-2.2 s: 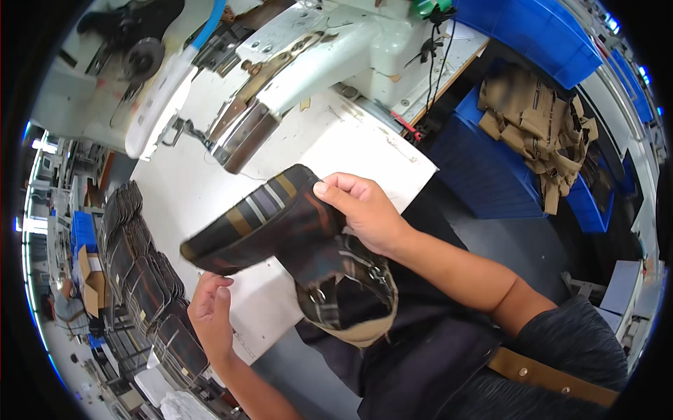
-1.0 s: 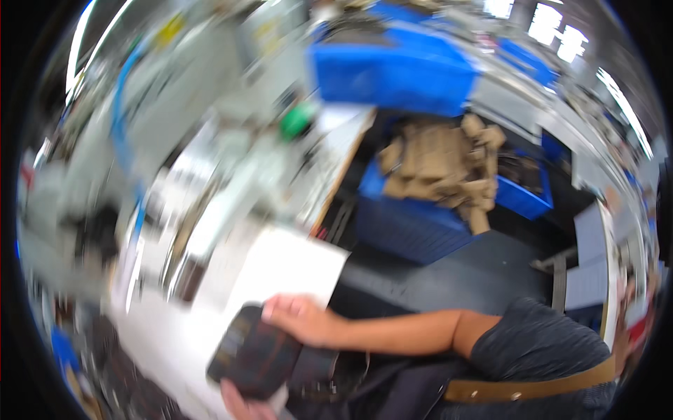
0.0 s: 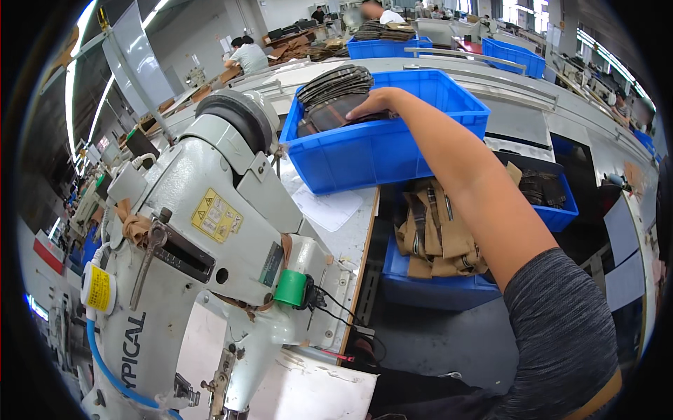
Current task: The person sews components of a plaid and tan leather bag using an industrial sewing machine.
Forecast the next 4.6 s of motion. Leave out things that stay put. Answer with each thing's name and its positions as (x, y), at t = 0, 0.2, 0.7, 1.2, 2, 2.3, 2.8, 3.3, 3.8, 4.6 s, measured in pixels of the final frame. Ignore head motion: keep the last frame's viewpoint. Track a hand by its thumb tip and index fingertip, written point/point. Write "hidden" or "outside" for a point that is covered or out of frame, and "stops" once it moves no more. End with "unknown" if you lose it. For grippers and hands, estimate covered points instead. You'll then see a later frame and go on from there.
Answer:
loose plaid panel with tan lining: (334, 113) (335, 114) hidden hidden outside outside outside outside outside outside
right hand: (350, 119)/(367, 106) (349, 112)/(366, 98) (372, 99)/(380, 92) unknown

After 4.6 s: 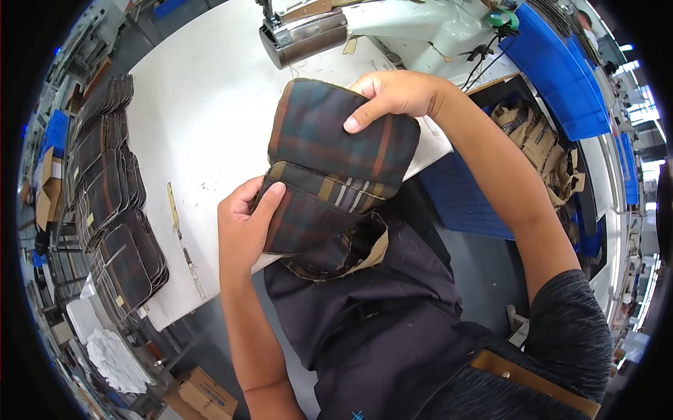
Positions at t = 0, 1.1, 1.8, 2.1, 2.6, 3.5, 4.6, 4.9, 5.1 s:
plaid and tan bag panel with attached zipper gusset: (321, 218) (305, 226) (298, 230) (299, 232) (299, 231) (227, 275) (298, 242) (304, 240) (310, 238)
loose plaid panel with tan lining: (343, 134) (334, 149) (379, 168) (360, 166) (351, 165) (171, 171) (299, 162) (297, 153) (298, 149)
left hand: (276, 186)/(282, 177) (259, 184)/(251, 188) (263, 184)/(262, 167) (263, 184)/(267, 164) (262, 181)/(266, 168) (164, 243)/(109, 189) (265, 226)/(229, 210) (262, 230)/(244, 224) (252, 237)/(245, 234)
right hand: (350, 130)/(334, 128) (339, 142)/(329, 141) (410, 158)/(387, 151) (382, 157)/(373, 158) (371, 162)/(366, 160) (244, 284)/(246, 185) (334, 167)/(322, 193) (350, 179)/(368, 213) (347, 221)/(347, 215)

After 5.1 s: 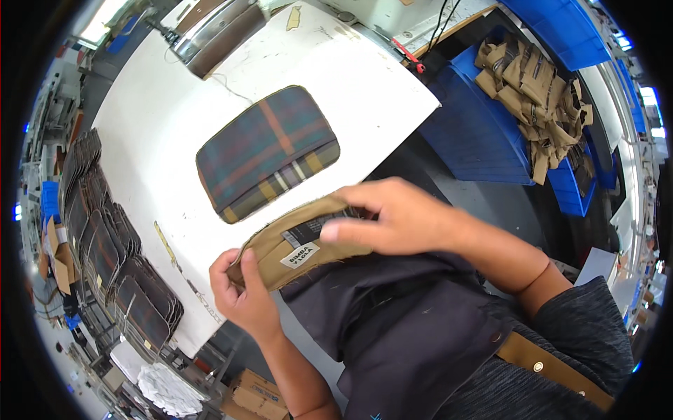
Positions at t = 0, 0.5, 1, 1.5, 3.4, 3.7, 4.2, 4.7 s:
plaid and tan bag panel with attached zipper gusset: (300, 241) (292, 220) (298, 213) (301, 216) (345, 264) (353, 258) (351, 260) (339, 275)
loose plaid panel with tan lining: (268, 153) (268, 153) (268, 153) (268, 153) (268, 153) (287, 197) (287, 207) (287, 207)
left hand: (244, 253)/(236, 252) (233, 219)/(236, 220) (229, 217)/(231, 220) (231, 206)/(221, 214) (281, 296)/(301, 266) (276, 267)/(294, 260) (270, 293)/(287, 288) (273, 306)/(291, 298)
right hand: (331, 219)/(334, 207) (326, 180)/(336, 178) (341, 161)/(357, 165) (341, 164)/(355, 165) (372, 230)/(360, 237) (386, 225)/(371, 231) (373, 226)/(362, 234) (379, 239)/(368, 249)

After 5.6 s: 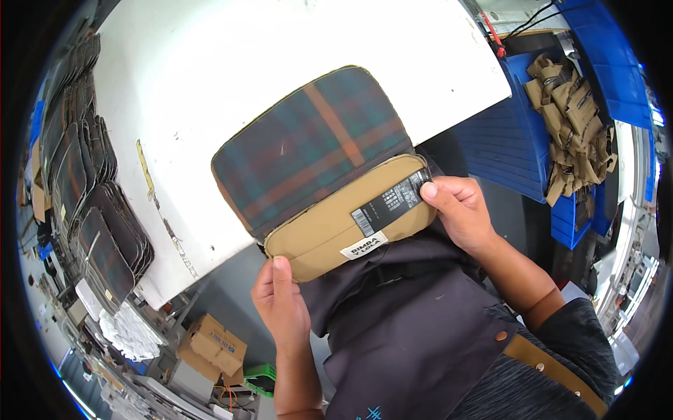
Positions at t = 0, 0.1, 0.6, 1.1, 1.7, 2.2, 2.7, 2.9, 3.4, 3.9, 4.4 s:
plaid and tan bag panel with attached zipper gusset: (350, 218) (349, 216) (352, 217) (349, 217) (348, 217) (346, 224) (351, 225) (352, 224) (351, 226) (350, 223) (369, 249)
loose plaid panel with tan lining: (311, 150) (311, 150) (311, 150) (311, 150) (311, 150) (311, 150) (311, 150) (311, 150) (311, 150) (311, 150) (325, 125)
left hand: (273, 262)/(292, 247) (271, 261)/(289, 245) (269, 257)/(279, 239) (263, 254)/(270, 235) (270, 254)/(275, 232) (264, 251)/(275, 232) (256, 251)/(269, 232) (257, 253)/(268, 235) (252, 250)/(262, 229) (261, 250)/(270, 232) (325, 281)/(327, 267)
right hand: (427, 188)/(407, 194) (426, 188)/(406, 194) (420, 185)/(401, 196) (413, 165)/(393, 169) (414, 159)/(398, 164) (410, 171)/(396, 174) (404, 169)/(391, 176) (406, 170)/(392, 179) (405, 171)/(393, 182) (410, 167)/(398, 176) (419, 108)/(398, 124)

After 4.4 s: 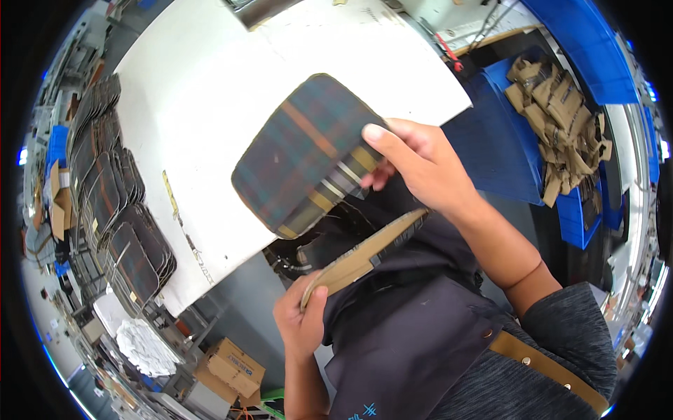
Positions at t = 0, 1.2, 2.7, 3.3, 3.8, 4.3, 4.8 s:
plaid and tan bag panel with attached zipper gusset: (357, 257) (379, 276) (389, 248) (367, 203) (375, 199) (391, 209) (251, 219)
loose plaid panel with tan lining: (308, 155) (304, 155) (555, 66) hidden outside hidden hidden
left hand: (320, 285)/(322, 273) (297, 254)/(294, 242) (346, 260)/(363, 245) (322, 236)/(318, 226) (329, 224)/(327, 214) (348, 237)/(351, 225) (174, 299)/(187, 265)
right hand: (374, 133)/(364, 148) (438, 287)/(423, 263) (561, 102)/(563, 56) unknown

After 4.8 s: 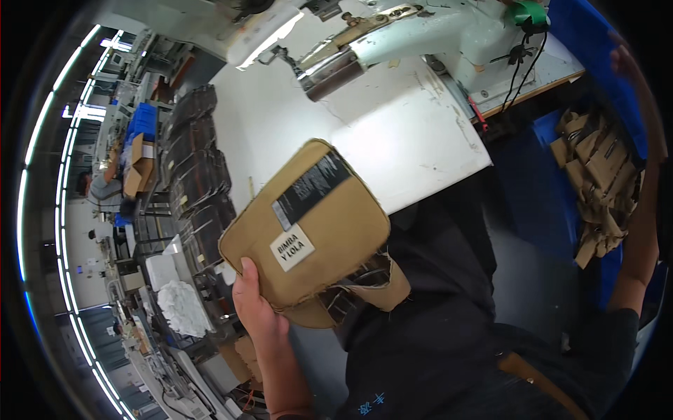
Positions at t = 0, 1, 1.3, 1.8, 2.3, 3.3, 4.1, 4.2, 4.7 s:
plaid and tan bag panel with attached zipper gusset: (307, 226) (187, 188) (262, 184) (279, 177) (285, 115) (308, 113) (298, 107) (297, 108) (309, 120)
left hand: (240, 262)/(255, 245) (190, 238)/(188, 209) (273, 221)/(284, 211) (293, 114)/(281, 135) (294, 38)/(286, 50) (265, 97)/(267, 85) (282, 100)/(293, 85) (284, 97)/(294, 83) (298, 89)/(297, 84)
right hand: (610, 48)/(595, 39) (272, 202)/(261, 170) (303, 199)/(293, 182) (312, 171)/(301, 159) (315, 102)/(309, 100) (359, 152)/(340, 134) (311, 104)/(332, 126) stops

